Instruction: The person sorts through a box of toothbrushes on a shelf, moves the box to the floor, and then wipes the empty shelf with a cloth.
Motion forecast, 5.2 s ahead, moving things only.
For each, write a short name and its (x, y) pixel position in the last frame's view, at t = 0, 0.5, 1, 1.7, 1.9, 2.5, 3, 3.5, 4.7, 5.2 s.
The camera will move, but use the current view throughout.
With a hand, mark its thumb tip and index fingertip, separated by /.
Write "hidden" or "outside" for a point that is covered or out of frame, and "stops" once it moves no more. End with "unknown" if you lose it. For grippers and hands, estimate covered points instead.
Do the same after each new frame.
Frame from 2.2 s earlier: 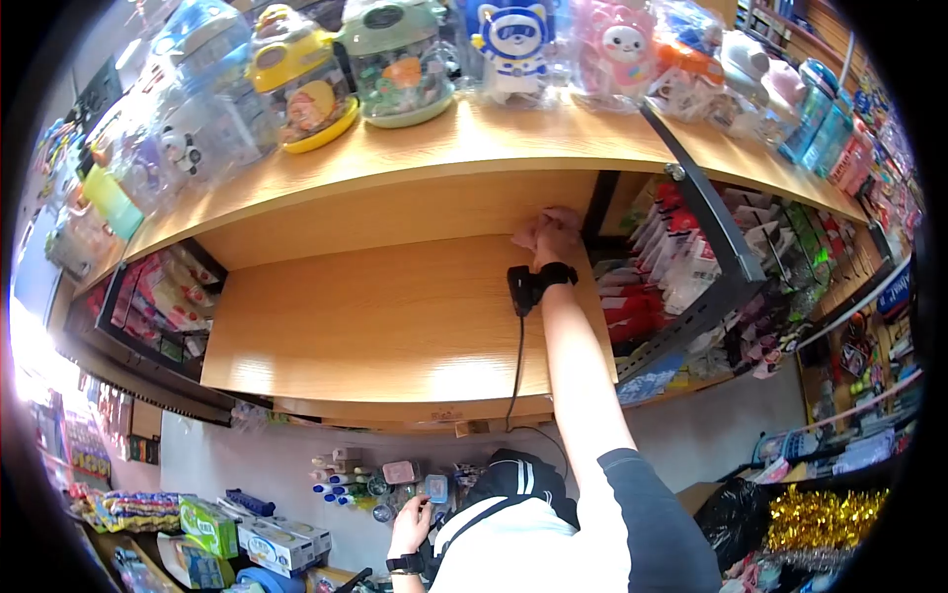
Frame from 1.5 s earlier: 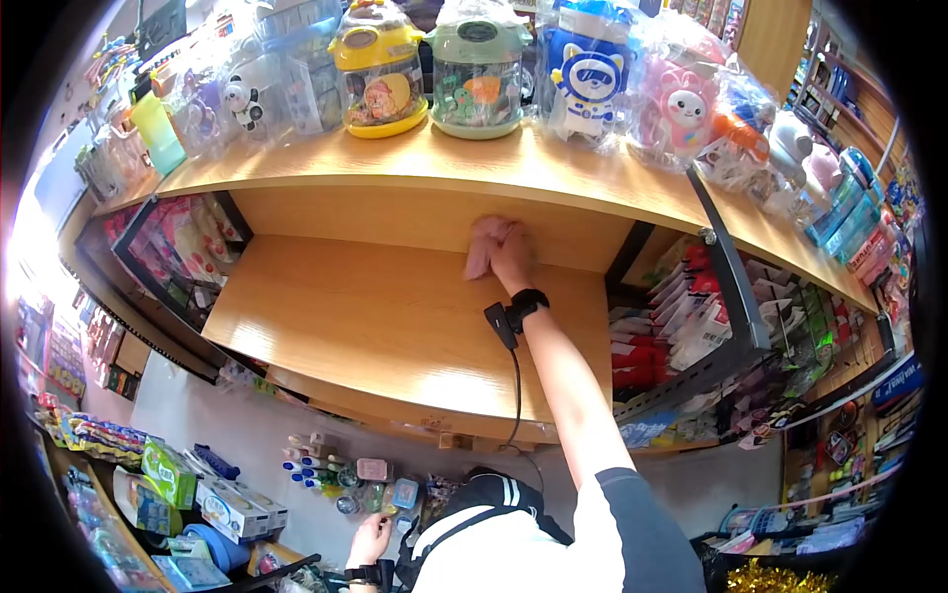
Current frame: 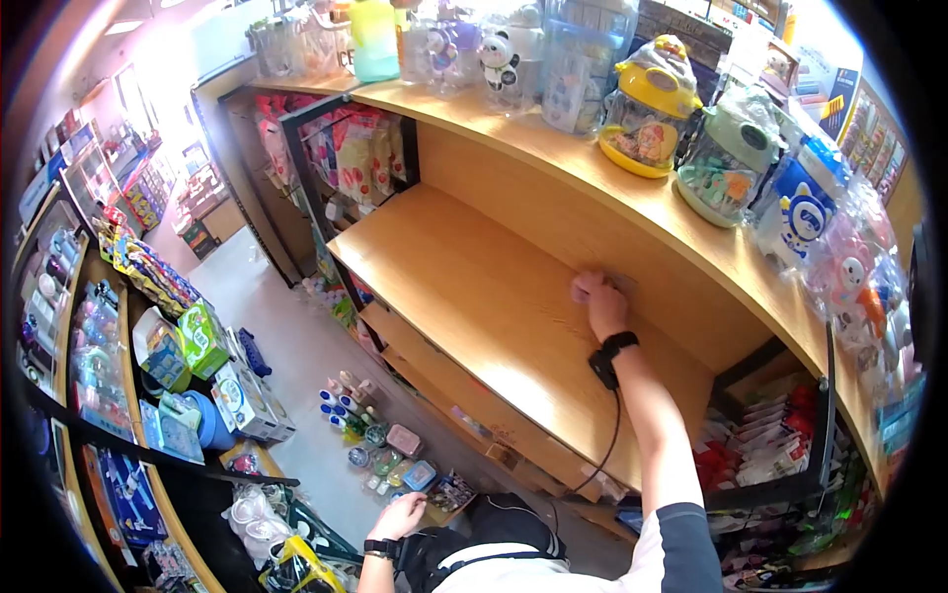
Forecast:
pink cleaning cloth: (595, 285) (730, 333) (604, 251) (552, 251) (649, 318) (631, 304) (459, 200) (416, 175) (443, 152) (589, 233)
left hand: (424, 505)/(423, 498) (387, 516)/(389, 511) (473, 325)/(471, 300) (473, 309)/(466, 292) (467, 305)/(465, 291) (407, 257)/(397, 246) (412, 259)/(405, 251) (417, 263)/(407, 252) (416, 264)/(406, 252) (407, 260)/(401, 251)
right hand: (585, 282)/(590, 296) (730, 328)/(731, 330) (599, 254)/(600, 258) (547, 249)/(542, 256) (640, 314)/(642, 312) (627, 313)/(624, 319) (461, 204)/(466, 209) (415, 176)/(420, 174) (455, 140)/(448, 144) (619, 228)/(617, 227)

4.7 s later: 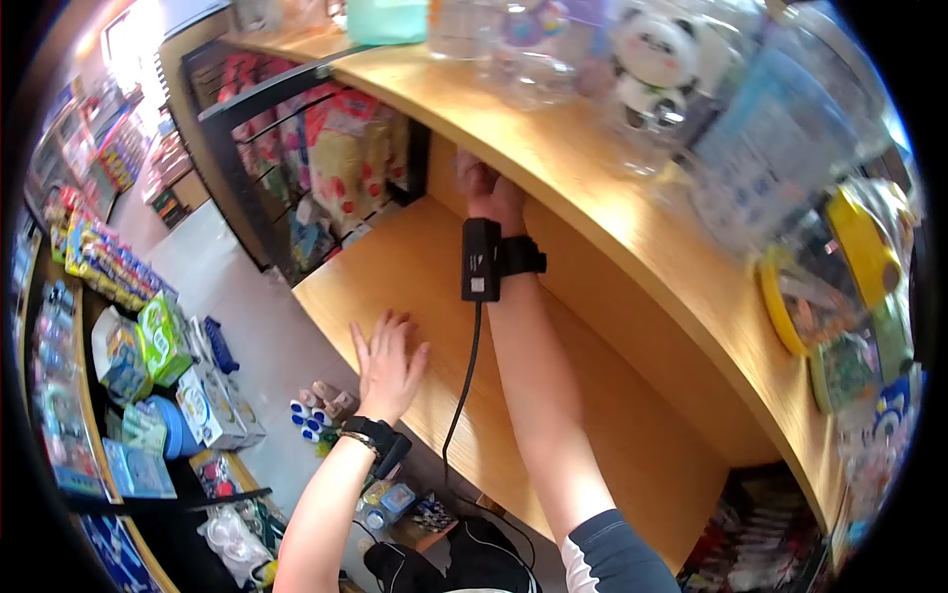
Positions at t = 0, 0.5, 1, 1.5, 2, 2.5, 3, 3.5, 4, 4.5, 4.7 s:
pink cleaning cloth: (471, 169) (664, 337) (769, 455) (758, 429) (611, 287) (448, 152) (537, 242) (752, 442) (692, 360) (470, 164) (430, 154)
left hand: (422, 347)/(407, 325) (409, 337)/(399, 317) (406, 330)/(393, 309) (411, 336)/(398, 315) (419, 343)/(403, 320) (420, 345)/(401, 323) (419, 345)/(401, 319) (416, 336)/(408, 316) (422, 339)/(410, 327) (425, 346)/(409, 324) (426, 351)/(413, 326)
right hand: (492, 154)/(480, 158) (700, 335)/(697, 335) (791, 448)/(782, 452) (754, 420)/(767, 414) (600, 301)/(606, 272) (440, 157)/(439, 152) (535, 274)/(524, 256) (746, 447)/(751, 434) (675, 374)/(682, 352) (446, 152)/(448, 151) (422, 160)/(426, 153)

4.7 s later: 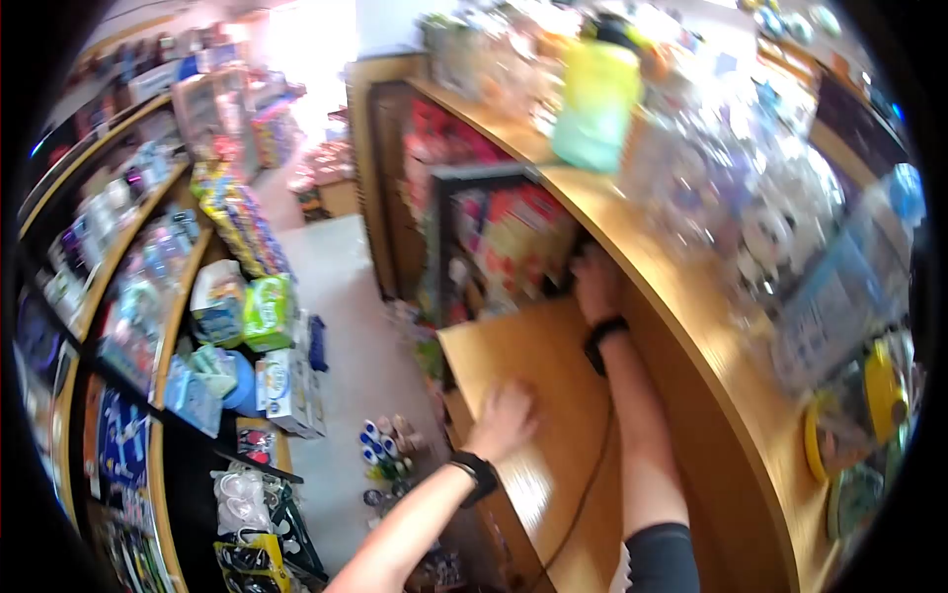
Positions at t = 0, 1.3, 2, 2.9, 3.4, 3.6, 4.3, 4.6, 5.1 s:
pink cleaning cloth: (587, 262) (756, 590) (740, 586) (579, 311) (584, 236) (585, 251) (661, 357) (750, 518) (767, 579)
left hand: (536, 422)/(534, 399) (523, 392)/(522, 374) (526, 398)/(527, 382) (534, 413)/(531, 397) (533, 419)/(532, 399) (528, 417)/(529, 396) (529, 412)/(530, 391) (531, 405)/(530, 387) (537, 411)/(534, 394)
right hand: (579, 265)/(583, 260) (756, 590)/(773, 583) (739, 584)/(750, 582) (587, 315)/(589, 323) (610, 229)/(608, 228) (596, 248)/(594, 243) (695, 341)/(688, 344) (772, 521)/(774, 518) (785, 580)/(787, 580)

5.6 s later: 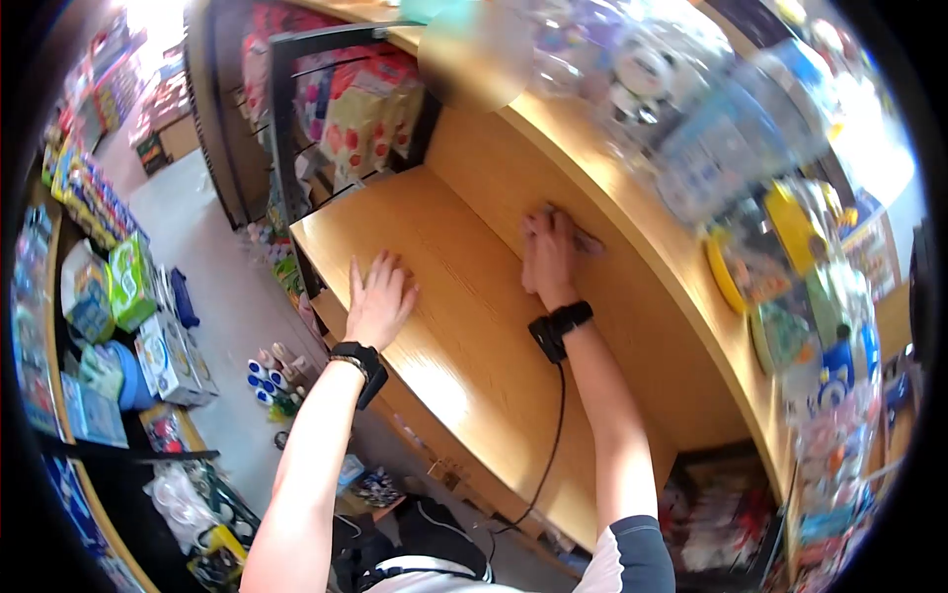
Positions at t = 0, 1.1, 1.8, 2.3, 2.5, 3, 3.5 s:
pink cleaning cloth: (551, 231) (666, 386) (563, 316) (405, 168) (378, 198) (382, 385) (610, 501)
left hand: (412, 288)/(403, 273) (399, 277)/(389, 260) (405, 282)/(397, 268) (402, 294)/(399, 270) (411, 289)/(388, 246) (346, 440)/(331, 412) unknown
right hand: (531, 244)/(534, 223) (646, 400)/(668, 379) (564, 303)/(575, 302) (396, 169)/(412, 163) (378, 197)/(378, 193) (400, 388)/(388, 362) (645, 507)/(644, 491)

